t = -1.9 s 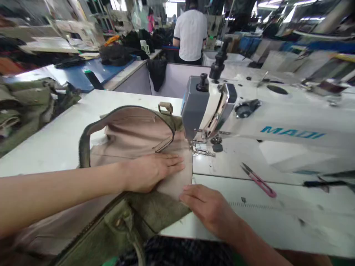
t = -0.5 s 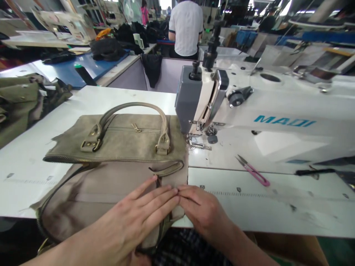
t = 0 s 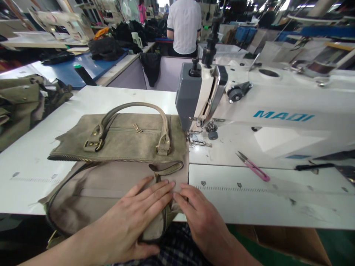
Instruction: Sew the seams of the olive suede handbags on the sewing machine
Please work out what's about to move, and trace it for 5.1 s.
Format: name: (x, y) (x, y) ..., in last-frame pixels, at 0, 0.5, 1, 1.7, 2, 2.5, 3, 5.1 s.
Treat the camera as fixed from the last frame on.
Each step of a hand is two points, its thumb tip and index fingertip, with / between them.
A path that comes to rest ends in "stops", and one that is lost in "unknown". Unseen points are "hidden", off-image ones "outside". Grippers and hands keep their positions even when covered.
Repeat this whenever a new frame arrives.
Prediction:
olive suede handbag with beige lining: (119, 164) (119, 165) (120, 167) (122, 160) (124, 156) (135, 137) (140, 129) hidden
left hand: (159, 246)/(175, 196) (178, 233)/(189, 205) (149, 236)/(173, 187) (156, 221)/(178, 186) (157, 201)/(178, 178) (164, 167)/(180, 164) (169, 150)/(180, 148) outside
right hand: (187, 206)/(172, 195) (185, 214)/(174, 213) (187, 221)/(176, 214) (192, 199)/(181, 197) (190, 189)/(180, 188) (191, 171)/(178, 166) (190, 163)/(184, 149) unknown

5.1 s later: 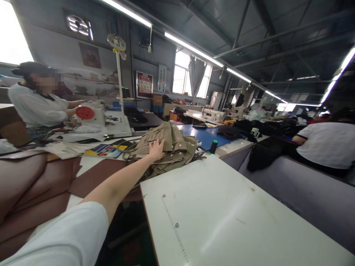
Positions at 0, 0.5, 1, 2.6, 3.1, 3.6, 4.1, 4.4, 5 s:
olive suede handbag with beige lining: (160, 139) (167, 146) outside (210, 210) outside outside outside outside outside
left hand: (172, 149)/(171, 141) (182, 126)/(183, 122) outside/(225, 251) (245, 137)/(237, 134) outside (274, 262)/(286, 263) (247, 208)/(260, 197) outside outside

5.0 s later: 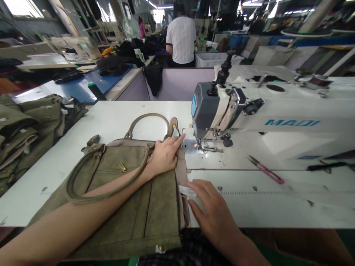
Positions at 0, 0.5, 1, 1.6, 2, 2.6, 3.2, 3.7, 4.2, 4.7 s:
olive suede handbag with beige lining: (122, 196) (125, 193) (135, 193) (134, 192) (133, 193) (133, 191) (133, 193) (131, 193) (134, 196) (150, 184)
left hand: (173, 153)/(185, 135) (171, 153)/(181, 156) (174, 156)/(189, 148) (182, 153)/(189, 149) (182, 153)/(189, 149) (185, 150)/(187, 148) (185, 151)/(182, 142) (185, 152)/(178, 145) (186, 150)/(182, 147) (193, 140)/(191, 138)
right hand: (190, 198)/(183, 185) (196, 212)/(186, 198) (207, 190)/(193, 173) (197, 183)/(186, 181) (192, 185)/(189, 188) (194, 202)/(181, 197) (198, 204)/(182, 196) (198, 229)/(181, 202) (194, 214)/(184, 211) (206, 192)/(193, 187)

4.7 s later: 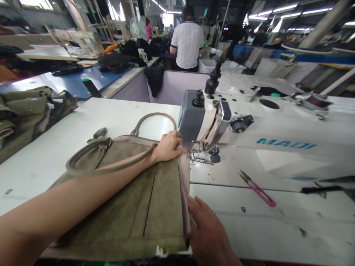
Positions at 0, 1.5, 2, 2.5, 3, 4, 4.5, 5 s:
olive suede handbag with beige lining: (128, 196) (133, 183) (127, 172) (117, 193) (122, 190) (133, 180) (137, 159) (125, 183)
left hand: (184, 148)/(182, 145) (178, 154)/(187, 154) unknown
right hand: (188, 211)/(174, 204) (186, 215)/(167, 207) (189, 224)/(167, 214) (182, 219)/(169, 217) (189, 229)/(170, 220) (189, 228)/(180, 226) (188, 194)/(176, 190) (194, 181)/(178, 177)

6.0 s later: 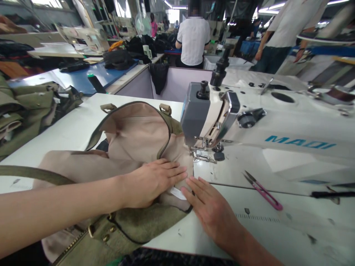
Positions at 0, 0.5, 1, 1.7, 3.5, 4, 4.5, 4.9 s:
olive suede handbag with beige lining: (122, 177) (121, 172) (115, 179) (109, 194) (126, 165) (111, 182) (117, 180) (125, 168)
right hand: (195, 199)/(181, 190) (190, 181)/(180, 170) (172, 225)/(165, 217) outside (160, 222)/(159, 226) (178, 246)/(170, 242) (189, 232)/(177, 226) (190, 199)/(182, 196)

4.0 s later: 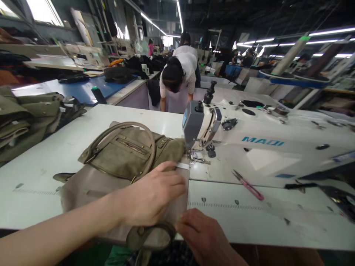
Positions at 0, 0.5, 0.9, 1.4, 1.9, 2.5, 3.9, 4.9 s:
olive suede handbag with beige lining: (125, 177) (127, 178) (135, 167) (144, 150) (149, 137) (132, 151) outside (92, 189)
left hand: (170, 197)/(186, 188) (178, 174)/(186, 167) (179, 218)/(185, 179) (164, 181)/(177, 172) (170, 161)/(179, 152) (115, 166)/(125, 156) (84, 171)/(65, 191) (130, 171)/(137, 151)
right hand: (183, 228)/(175, 230) (192, 215)/(181, 215) (191, 191)/(183, 191) (193, 181)/(182, 172) (193, 180)/(185, 165) (195, 187)/(184, 175) (133, 139)/(113, 139) (149, 188)/(139, 171)

